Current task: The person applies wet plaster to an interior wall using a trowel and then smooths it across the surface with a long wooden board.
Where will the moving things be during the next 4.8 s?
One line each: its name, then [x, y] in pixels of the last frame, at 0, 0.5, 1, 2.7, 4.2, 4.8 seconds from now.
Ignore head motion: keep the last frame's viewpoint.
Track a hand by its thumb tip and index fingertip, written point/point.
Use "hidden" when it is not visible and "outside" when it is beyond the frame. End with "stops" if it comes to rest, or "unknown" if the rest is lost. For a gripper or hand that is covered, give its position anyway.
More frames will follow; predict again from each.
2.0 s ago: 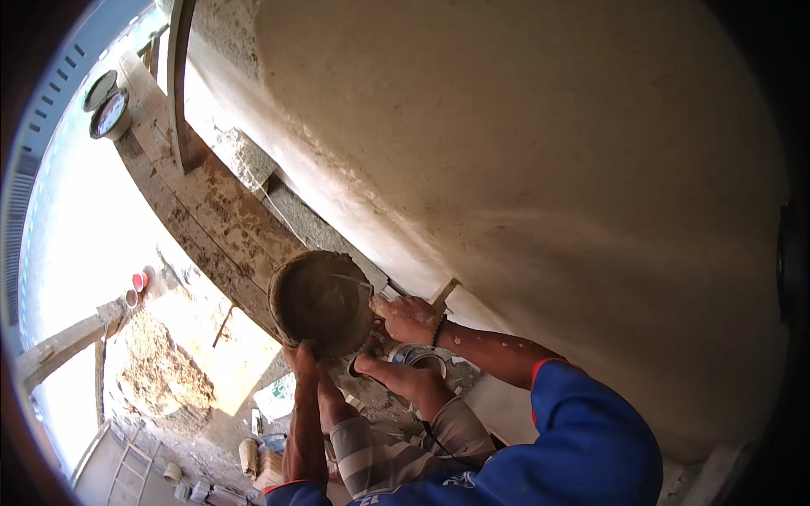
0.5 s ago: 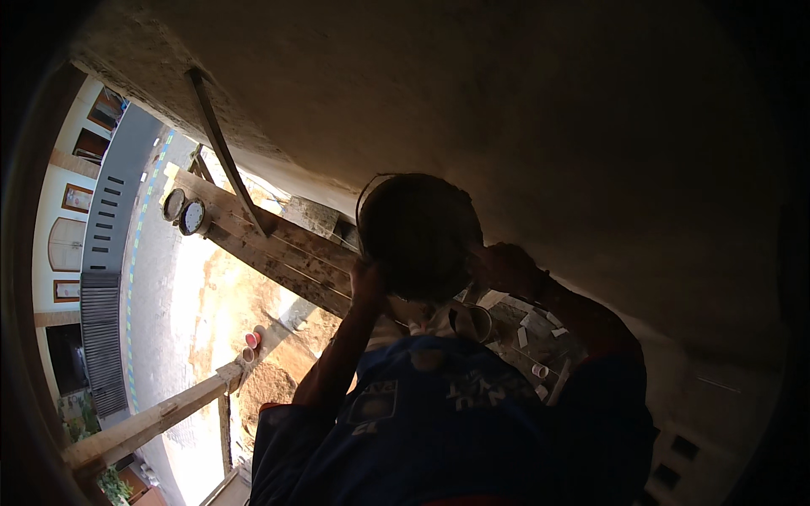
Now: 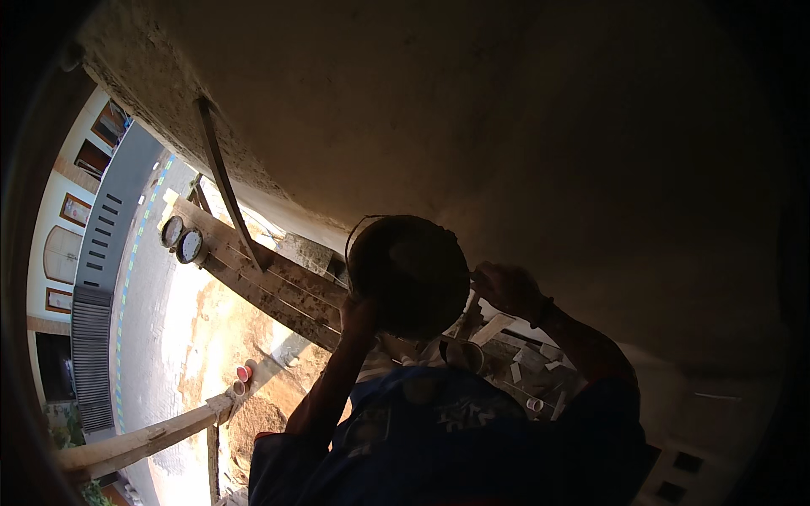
black plaster bucket with wire handle: [408, 276] [389, 293] [402, 291] [392, 291] [374, 294] [372, 301]
pointed trowel with wooden handle: [445, 268] [467, 265] [481, 258] [620, 7] [414, 248] [476, 74]
left hand: [377, 297]/[376, 289] [360, 311]/[359, 303] [375, 312]/[375, 305] [359, 318]/[358, 308] [356, 314]/[353, 301] [353, 321]/[349, 311]
right hand: [476, 288]/[483, 274] [523, 259]/[511, 231] [513, 265]/[509, 249] [647, 88]/[646, 54] [499, 243]/[482, 207] [554, 96]/[550, 67]

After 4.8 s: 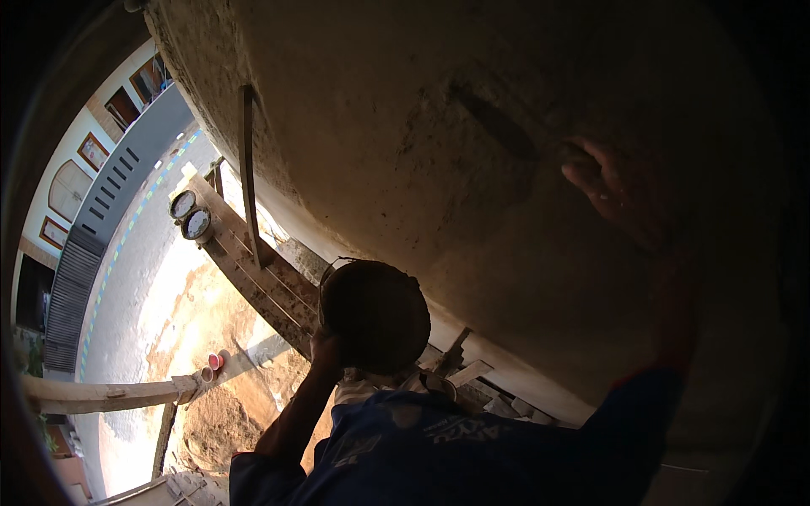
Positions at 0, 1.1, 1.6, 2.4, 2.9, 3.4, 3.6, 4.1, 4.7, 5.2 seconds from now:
black plaster bucket with wire handle: [373, 316] [398, 303] [387, 310] [424, 299] [431, 301] [412, 311] [406, 312] [426, 307] [445, 305] [430, 312]
pointed trowel with wooden handle: [521, 139] [455, 268] [504, 171] [471, 293] [466, 307] [570, 277] [585, 262] [573, 219] [470, 318] [492, 274]
left hand: [351, 330]/[350, 319] [366, 319]/[366, 306] [343, 334]/[342, 326] [388, 314]/[387, 304] [393, 306]/[394, 306] [376, 317]/[375, 315] [369, 320]/[369, 316] [385, 319]/[386, 307] [405, 312]/[408, 304] [396, 318]/[396, 306]
right hand: [581, 173]/[584, 146] [490, 290]/[491, 270] [577, 161]/[554, 136] [497, 298]/[497, 291] [491, 323]/[494, 310] [635, 298]/[635, 253] [674, 246]/[664, 189] [620, 246]/[614, 221] [490, 334]/[486, 322] [534, 299]/[534, 272]

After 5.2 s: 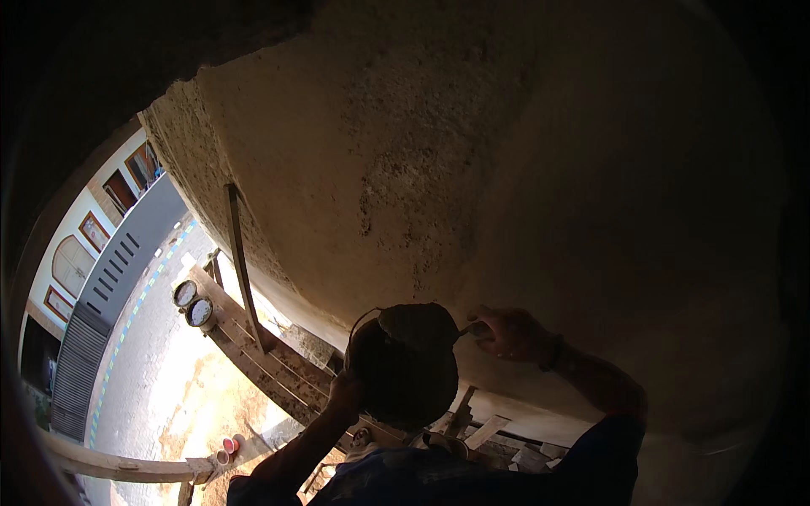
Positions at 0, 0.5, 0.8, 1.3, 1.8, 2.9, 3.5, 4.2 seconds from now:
black plaster bucket with wire handle: [401, 373] [364, 385] [385, 376] [410, 361] [406, 360] [378, 371] [402, 349] [384, 355]
pointed trowel with wooden handle: [440, 330] [424, 191] [591, 43] [452, 341] [437, 368] [635, 2] [441, 331] [411, 343]
left hand: [371, 383]/[370, 373] [356, 390]/[355, 387] [353, 388]/[352, 383] [372, 374]/[375, 364] [374, 372]/[374, 365] [350, 383]/[349, 380] [365, 364]/[366, 353] [352, 373]/[348, 365]
right hand: [485, 343]/[479, 320] [577, 161]/[558, 121] [644, 96]/[641, 69] [481, 346]/[479, 339] [463, 376]/[463, 365] [671, 54]/[673, 42] [468, 333]/[472, 328] [446, 348]/[445, 334]

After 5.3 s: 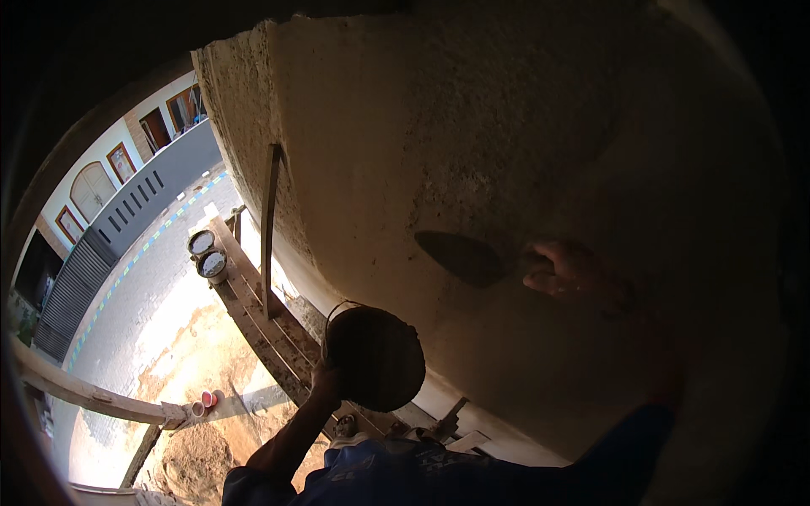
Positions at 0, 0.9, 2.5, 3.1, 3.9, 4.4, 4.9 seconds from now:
black plaster bucket with wire handle: [375, 358] [383, 354] [377, 354] [382, 354] [358, 359] [374, 366] [403, 364]
pointed trowel with wooden handle: [483, 262] [416, 362] [430, 322] [411, 362] [400, 64] [578, 233] [436, 358]
left hand: [338, 371]/[338, 360] [353, 365]/[351, 354] [345, 364]/[345, 352] [347, 365]/[347, 353] [324, 373]/[322, 369] [344, 376]/[345, 364] [369, 377]/[369, 366]
right hand: [528, 278]/[525, 257] [441, 374]/[440, 364] [462, 320]/[465, 313] [433, 373]/[433, 362] [545, 97]/[493, 67] [608, 267]/[615, 240] [464, 367]/[462, 361]

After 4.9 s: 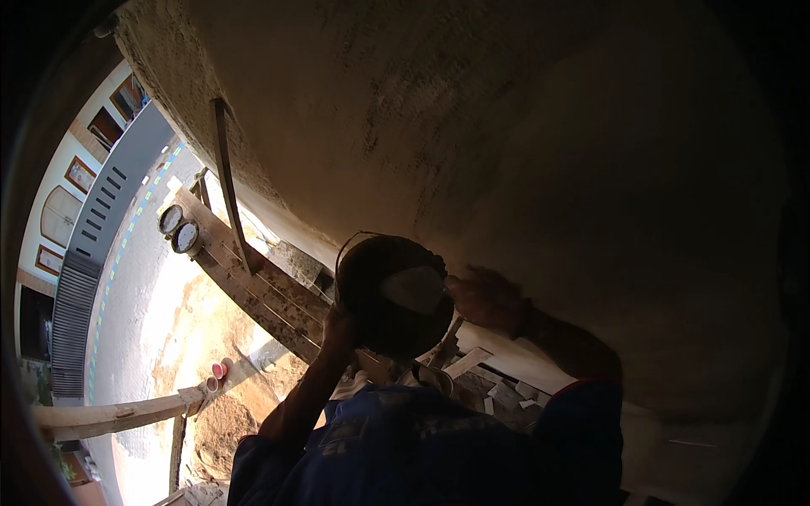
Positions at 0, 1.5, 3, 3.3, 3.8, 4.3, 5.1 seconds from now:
black plaster bucket with wire handle: [395, 296] [291, 294] [287, 308] [283, 303] stops
pointed trowel with wooden handle: [428, 290] [293, 296] stops
long wooden screed board: [229, 190] [229, 190] [234, 194] [252, 200] [426, 282] [476, 283] [446, 198]
left hand: [359, 318]/[358, 306] [290, 314]/[285, 313] [284, 325]/[279, 341] [266, 276]/[277, 275] [326, 285]/[339, 278] [404, 249]/[412, 252] [347, 142]/[352, 152]
right hand: [459, 297]/[457, 290] [425, 327]/[427, 320] [232, 187]/[238, 178] [256, 204]/[265, 183] [471, 275]/[477, 263] [549, 323]/[549, 317] [555, 265]/[552, 256]

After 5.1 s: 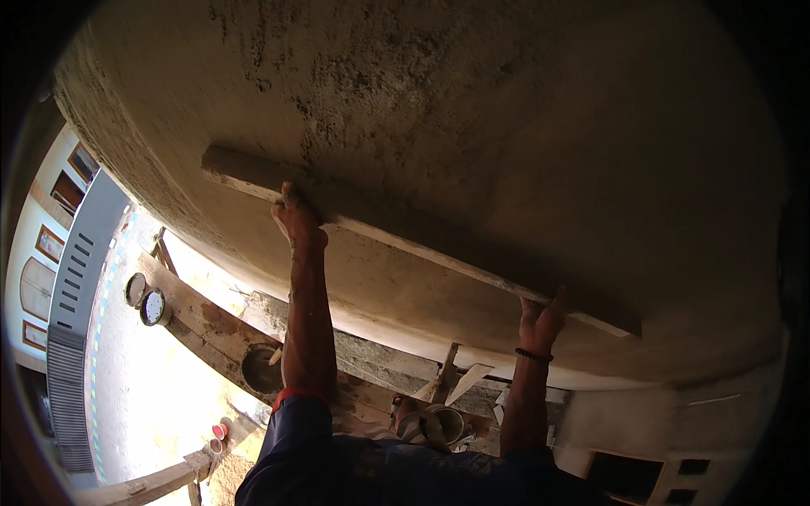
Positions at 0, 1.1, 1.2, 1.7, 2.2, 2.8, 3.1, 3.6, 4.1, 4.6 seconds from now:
long wooden screed board: [424, 240] [440, 273] [448, 274] [435, 195] [466, 245] [469, 141] [495, 61] [491, 148] outside outside
left hand: [288, 189]/[298, 198] [321, 221]/[325, 232] [334, 232]/[338, 240] [216, 119]/[232, 122] [314, 184]/[320, 197] [212, 68]/[229, 75] [174, 36]/[192, 38] [257, 67]/[276, 83] [157, 0]/outside outside
right hand: [564, 291]/[558, 278] [567, 332]/[577, 310] [569, 335]/[580, 316] [579, 284]/[598, 254] [599, 315]/[613, 296] [634, 260]/[649, 231] [661, 189]/[673, 141] [655, 271]/[670, 247] [716, 123]/[724, 66] [718, 127]/[728, 72]

